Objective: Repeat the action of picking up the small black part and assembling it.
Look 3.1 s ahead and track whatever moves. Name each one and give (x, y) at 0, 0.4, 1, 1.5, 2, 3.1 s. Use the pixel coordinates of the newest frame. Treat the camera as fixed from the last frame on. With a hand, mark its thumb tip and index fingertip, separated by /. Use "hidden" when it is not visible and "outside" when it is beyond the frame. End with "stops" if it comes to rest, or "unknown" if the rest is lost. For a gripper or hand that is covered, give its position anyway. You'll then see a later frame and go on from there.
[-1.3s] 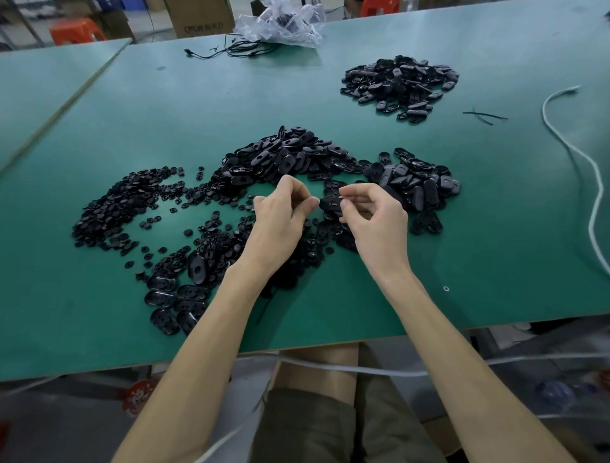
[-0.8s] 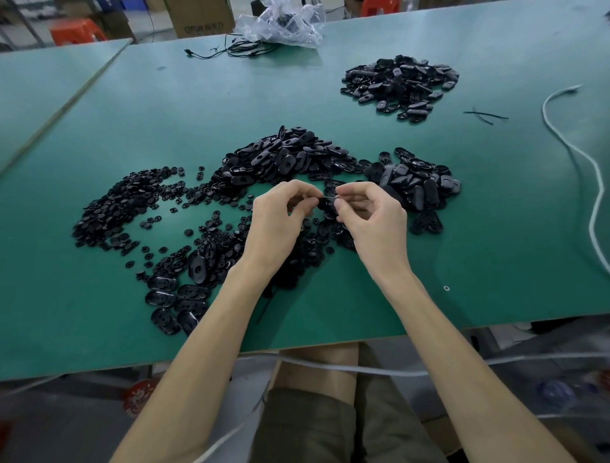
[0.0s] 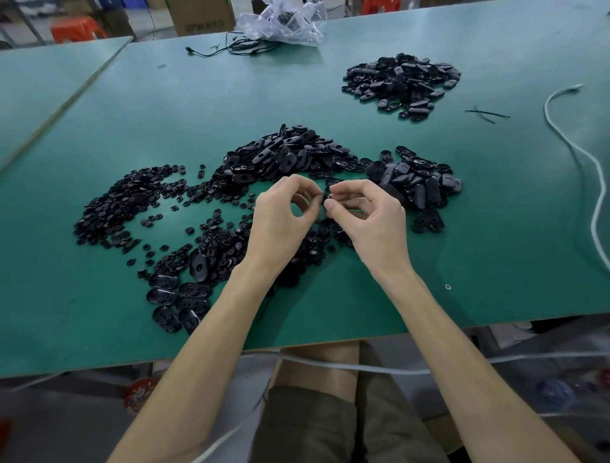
black oval plastic shell: (329, 200) (330, 203) (331, 201) (332, 202) (324, 204) (388, 166)
left hand: (318, 201)/(319, 198) (325, 203)/(324, 198) (327, 207)/(330, 195) (326, 208)/(328, 198) (317, 212)/(324, 202) (374, 169)/(380, 161)
right hand: (330, 204)/(335, 192) (337, 205)/(338, 193) (345, 198)/(339, 189) (344, 198)/(340, 190) (334, 203)/(332, 199) (338, 207)/(337, 202)

